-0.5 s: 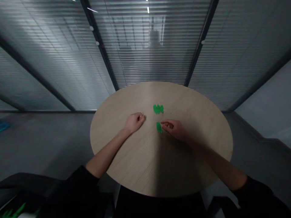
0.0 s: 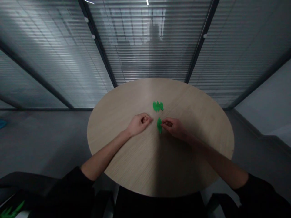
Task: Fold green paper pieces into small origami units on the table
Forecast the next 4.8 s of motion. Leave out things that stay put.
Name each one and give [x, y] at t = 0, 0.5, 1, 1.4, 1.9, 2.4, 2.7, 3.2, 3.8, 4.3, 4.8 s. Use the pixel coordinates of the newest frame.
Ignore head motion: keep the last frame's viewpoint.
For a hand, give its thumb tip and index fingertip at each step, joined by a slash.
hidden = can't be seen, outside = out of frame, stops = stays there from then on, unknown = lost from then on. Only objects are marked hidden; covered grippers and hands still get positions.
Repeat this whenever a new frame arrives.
left hand: [152, 119]/[148, 123] [160, 126]/[156, 128] [160, 124]/[157, 127] [160, 124]/[157, 127] [161, 125]/[158, 128] [161, 125]/[157, 127] [159, 124]/[158, 127] [158, 127]/[158, 128] [135, 106]/[132, 115] [135, 105]/[132, 114] [138, 106]/[134, 115]
right hand: [161, 125]/[160, 125] [160, 126]/[161, 127] [161, 124]/[164, 127] [162, 124]/[164, 126] [161, 124]/[164, 127] [161, 124]/[163, 126] [161, 123]/[161, 125] [165, 120]/[164, 119] [177, 110]/[182, 118] [168, 117]/[170, 120] [160, 130]/[160, 130]

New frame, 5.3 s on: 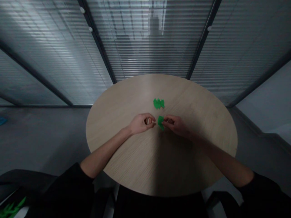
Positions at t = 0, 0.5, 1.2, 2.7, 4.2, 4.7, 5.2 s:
left hand: [155, 124]/[155, 123] [160, 125]/[158, 128] [160, 124]/[158, 127] [161, 125]/[160, 127] stops
right hand: [161, 123]/[163, 125] [161, 123]/[162, 125] [161, 124]/[161, 124] [165, 118]/[164, 118] [159, 125]/[159, 129] [159, 125]/[158, 127] [159, 124]/[157, 126]

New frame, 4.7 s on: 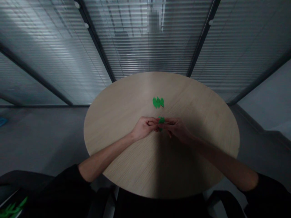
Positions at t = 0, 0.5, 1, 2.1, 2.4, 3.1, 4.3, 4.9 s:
small green origami unit: [161, 122] [161, 123] [161, 120] [160, 125] [161, 125] [160, 122] [151, 103] [151, 103]
left hand: [160, 125]/[160, 128] [160, 125]/[160, 128] [160, 124]/[161, 126] [151, 120]/[154, 118] [150, 118]/[152, 117] [159, 121]/[159, 122] [149, 102]/[149, 103] [148, 102]/[148, 102]
right hand: [158, 125]/[158, 126] [159, 123]/[156, 126] [163, 121]/[162, 121] [162, 123]/[161, 125] [164, 121]/[162, 122] [161, 121]/[161, 123] [164, 120]/[162, 120] [164, 121]/[162, 120]

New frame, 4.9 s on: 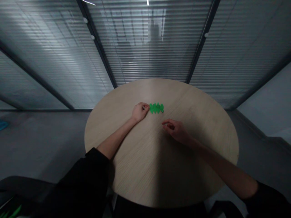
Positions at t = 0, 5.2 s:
left hand: [149, 107]/[149, 107] [90, 166]/[87, 170]

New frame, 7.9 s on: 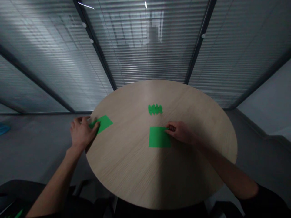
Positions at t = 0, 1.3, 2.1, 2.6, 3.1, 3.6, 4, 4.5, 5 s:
green paper square: [160, 137] [159, 129] [161, 129] [161, 131] [160, 133] [158, 137] [161, 127] [160, 131] [157, 129]
left hand: [99, 122]/[91, 118] [154, 129]/[150, 133] [155, 127]/[154, 134] [153, 127]/[157, 125] [155, 125]/[155, 127] [159, 130]/[161, 125] [161, 130]/[157, 126] [160, 129]/[156, 133] [159, 127]/[159, 129]
right hand: [166, 131]/[167, 132] [168, 129]/[167, 126] [167, 128]/[167, 128] [168, 127]/[165, 125] [168, 133]/[162, 128] [158, 134]/[156, 133] [160, 130]/[160, 127] [164, 128]/[166, 120] [161, 130]/[164, 131]

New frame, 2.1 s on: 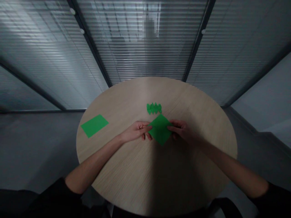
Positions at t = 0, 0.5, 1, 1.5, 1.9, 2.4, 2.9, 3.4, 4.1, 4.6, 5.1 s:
green paper square: [161, 129] [161, 131] [159, 133] [158, 137] [161, 127] [160, 131] [157, 129] [157, 128] [159, 131] [160, 134] [161, 135]
left hand: [154, 128]/[154, 134] [152, 127]/[156, 124] [154, 126]/[154, 127] [159, 130]/[160, 124] [161, 131]/[157, 126] [159, 129]/[156, 133] [159, 127]/[158, 129] [160, 133]/[156, 123] [159, 130]/[158, 131] [161, 130]/[156, 129] [162, 130]/[161, 130]
right hand: [166, 128]/[166, 128] [168, 127]/[165, 124] [168, 133]/[162, 128] [158, 135]/[156, 133] [159, 130]/[159, 126] [163, 128]/[165, 120] [161, 130]/[164, 131] [163, 128]/[166, 130] [162, 129]/[164, 131] stops

